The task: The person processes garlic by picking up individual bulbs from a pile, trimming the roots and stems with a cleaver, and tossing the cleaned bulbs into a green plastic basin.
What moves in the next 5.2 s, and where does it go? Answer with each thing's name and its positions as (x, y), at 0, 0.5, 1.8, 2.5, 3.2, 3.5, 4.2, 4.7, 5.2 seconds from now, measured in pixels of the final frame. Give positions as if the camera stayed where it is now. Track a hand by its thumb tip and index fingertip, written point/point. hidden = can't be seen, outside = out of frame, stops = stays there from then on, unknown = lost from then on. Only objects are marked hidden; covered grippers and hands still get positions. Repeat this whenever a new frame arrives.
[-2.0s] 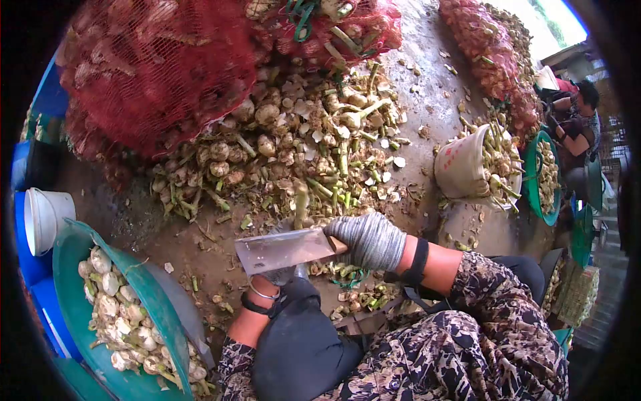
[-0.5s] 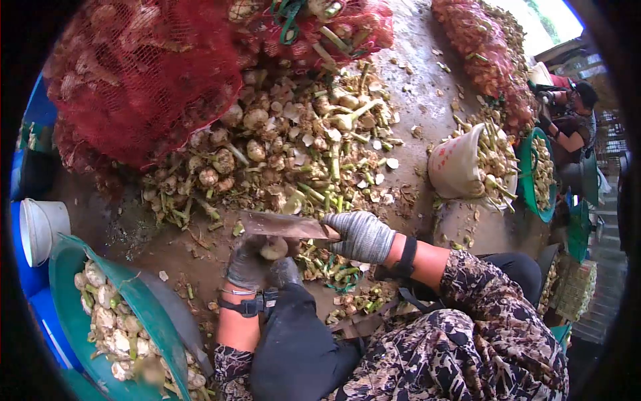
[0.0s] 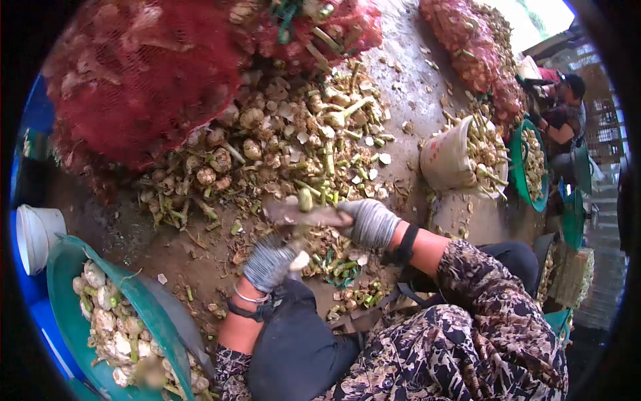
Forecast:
steel cleaver: (306, 216) (313, 170) (341, 178) (315, 203) (318, 187) (308, 210) (289, 243) (282, 259) (298, 176)
garlic bulb: (296, 258) (285, 221) (283, 240) hidden hidden hidden hidden hidden hidden
garlic bulb: (205, 176) (205, 176) (205, 176) (206, 176) (244, 224) (260, 216) (277, 223) (282, 235) (299, 230)
left hand: (299, 243)/(301, 231) (293, 247)/(274, 199) (299, 248)/(280, 220) (215, 182)/(193, 170) (254, 223)/(243, 215) (270, 228)/(269, 210) (283, 238)/(279, 218) (280, 237)/(280, 219) (323, 243)/(293, 206)
right hand: (336, 231)/(335, 218) (309, 202)/(316, 219) (359, 193)/(360, 190) (340, 218)/(345, 206) (342, 212)/(344, 199) (339, 226)/(341, 213) (341, 235)/(335, 228) (332, 243)/(328, 236) (307, 212)/(322, 223)

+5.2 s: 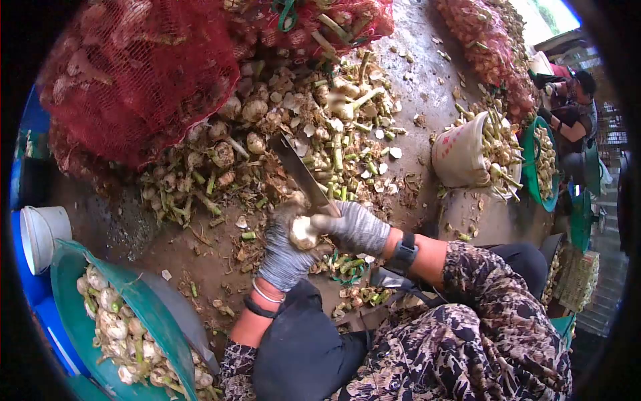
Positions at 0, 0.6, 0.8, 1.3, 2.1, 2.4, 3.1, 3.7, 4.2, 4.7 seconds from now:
steel cleaver: (302, 175) (287, 225) (306, 215) (324, 197) (304, 182) (285, 235) (302, 243) (304, 164) (286, 225) (338, 180)
garlic bulb: (222, 154) (222, 154) (222, 154) (222, 154) (259, 183) (285, 208) (297, 223) (318, 225) (292, 213) hidden
left hand: (330, 246)/(298, 207) (305, 226)/(309, 222) (302, 233)/(305, 222) (120, 246)/(127, 212) (271, 190)/(255, 167) (293, 226)/(280, 199) (312, 246)/(304, 223) (337, 243)/(310, 194) (308, 228)/(309, 218) (144, 376)/(82, 268)
right hand: (312, 215)/(328, 225) (334, 241)/(326, 218) (343, 234)/(343, 218) (348, 222)/(359, 216) (335, 208)/(337, 194) (341, 230)/(338, 223) (345, 227)/(341, 218) (324, 204)/(320, 209) (332, 238)/(331, 213) (368, 200)/(369, 195)

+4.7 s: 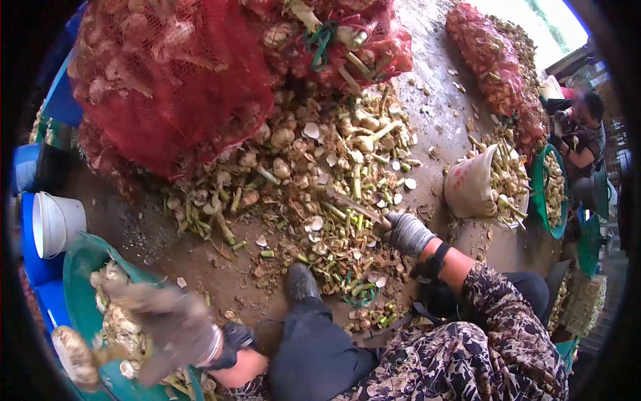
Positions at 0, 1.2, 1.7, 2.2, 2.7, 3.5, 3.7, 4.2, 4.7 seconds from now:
steel cleaver: (357, 208) (306, 254) (335, 209) (330, 207) (326, 235) (348, 211) (338, 200) (313, 251) (324, 241)
garlic bulb: (281, 168) (312, 228) (307, 255) (326, 246) (315, 242) hidden hidden hidden hidden
garlic bulb: hidden hidden hidden hidden hidden (252, 179) (266, 180) (299, 230) (297, 257)
left hand: (171, 365)/(123, 262) (311, 254)/(310, 238) (324, 273)/(319, 250) (324, 249)/(305, 215) (316, 244)/(313, 231) (272, 181)/(248, 175) (270, 206)/(260, 192) (306, 241)/(301, 221) (315, 267)/(303, 244)
right hand: (383, 227)/(384, 223) (358, 251)/(353, 243) (370, 233)/(366, 228) (328, 256)/(327, 231) (367, 241)/(368, 232) (370, 231)/(375, 223) (362, 222)/(365, 210) (359, 253)/(358, 246) (362, 242)/(360, 234)

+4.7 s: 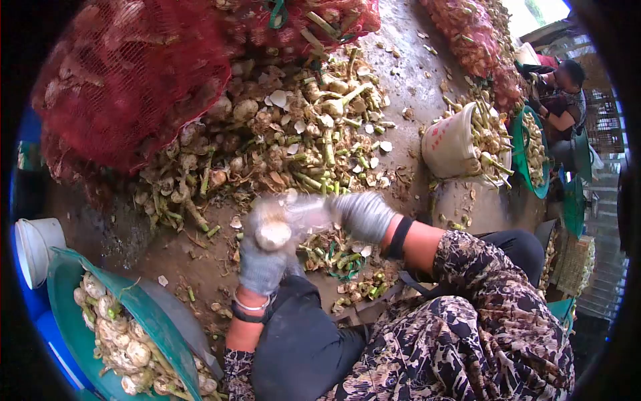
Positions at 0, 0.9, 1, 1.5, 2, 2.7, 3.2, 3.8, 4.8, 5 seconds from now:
steel cleaver: (301, 214) (281, 227) (304, 201) (330, 172) (306, 177) (277, 236) (322, 171) (272, 216) (282, 201) (264, 216)
garlic bulb: (272, 234) (288, 212) (285, 218) hidden hidden hidden hidden hidden hidden hidden
garlic bulb: hidden hidden hidden hidden (205, 172) (264, 213) (259, 221) (287, 234) hidden hidden
garlic bulb: hidden hidden hidden hidden hidden (216, 201) (216, 201) (216, 201) (229, 193) (263, 197)
left hand: (294, 242)/(277, 218) (288, 224)/(284, 211) (285, 221)/(280, 208) (191, 176)/(172, 161) (207, 187)/(192, 175) (282, 228)/(270, 208) (290, 231)/(258, 200) (294, 221)/(290, 205) (237, 198)/(223, 188) (264, 217)/(257, 200)
right hand: (342, 210)/(338, 202) (333, 224)/(329, 207) (349, 207)/(347, 197) (351, 195)/(356, 187) (335, 196)/(337, 184) (331, 231)/(328, 222) (338, 195)/(341, 189) (316, 232)/(312, 202) (321, 210)/(321, 198) (316, 211)/(310, 201)

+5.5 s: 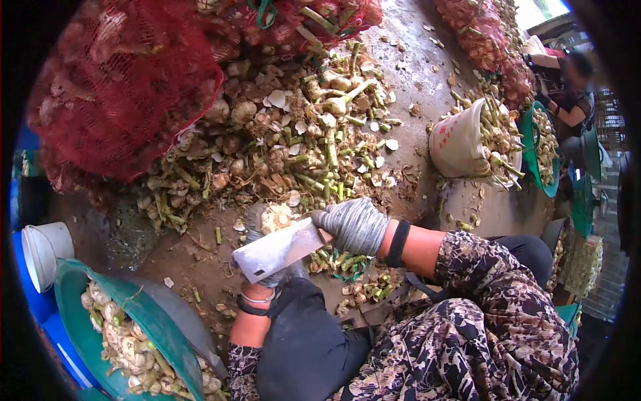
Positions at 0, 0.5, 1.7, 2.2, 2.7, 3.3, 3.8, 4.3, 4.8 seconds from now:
steel cleaver: (280, 250) (336, 169) hidden hidden hidden (301, 210) (321, 173) (297, 176) (324, 174)
garlic bulb: (276, 219) (259, 223) (254, 263) hidden hidden hidden hidden hidden hidden
left hand: (286, 246)/(276, 225) (298, 233)/(260, 203) (264, 263)/(248, 241) unknown
right hand: (331, 229)/(324, 220) (338, 188)/(342, 182) (348, 279)/(332, 237) unknown

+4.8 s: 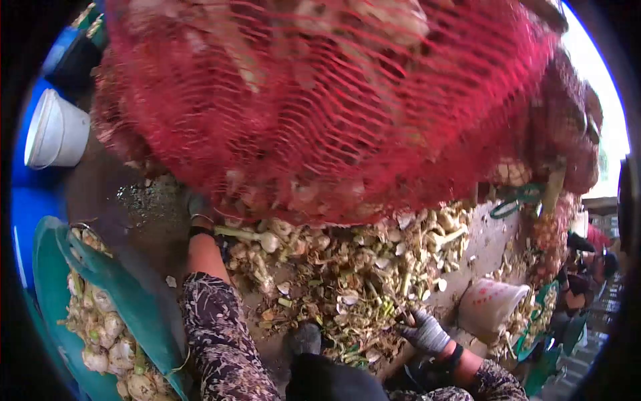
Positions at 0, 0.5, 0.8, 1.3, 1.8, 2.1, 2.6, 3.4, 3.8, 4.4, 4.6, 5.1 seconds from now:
steel cleaver: (394, 299) (379, 300) (378, 307) (385, 356) (365, 368) (346, 384) (324, 397) (363, 388) (359, 357) (333, 356) (334, 377) (365, 346)
green plastic basin: (105, 316) (105, 316) (105, 316) (105, 316) (105, 316) (103, 330) (84, 297) (87, 340) (87, 335) stops
handful of garlic bulbs: hidden (245, 220) (299, 239) (289, 278) stops
garlic bulb: hidden hidden hidden hidden hidden hidden hidden hidden hidden (274, 326) (322, 333) (377, 366)
left hand: (210, 179)/(206, 174) (250, 229)/(246, 220) (292, 268)/(286, 252) (284, 314)/(271, 299) outside outside outside outside (241, 294)/(225, 276) (274, 322)/(285, 309) (327, 339)/(328, 325) (380, 382)/(384, 352)
right hand: (395, 325)/(400, 315) (386, 329)/(394, 317) (381, 336)/(387, 326) (385, 379)/(391, 366) (377, 388)/(381, 377) outside/(366, 394) outside outside/(366, 392) (364, 384)/(373, 366) (370, 372)/(374, 359) (378, 380)/(381, 367) (386, 368)/(390, 353)

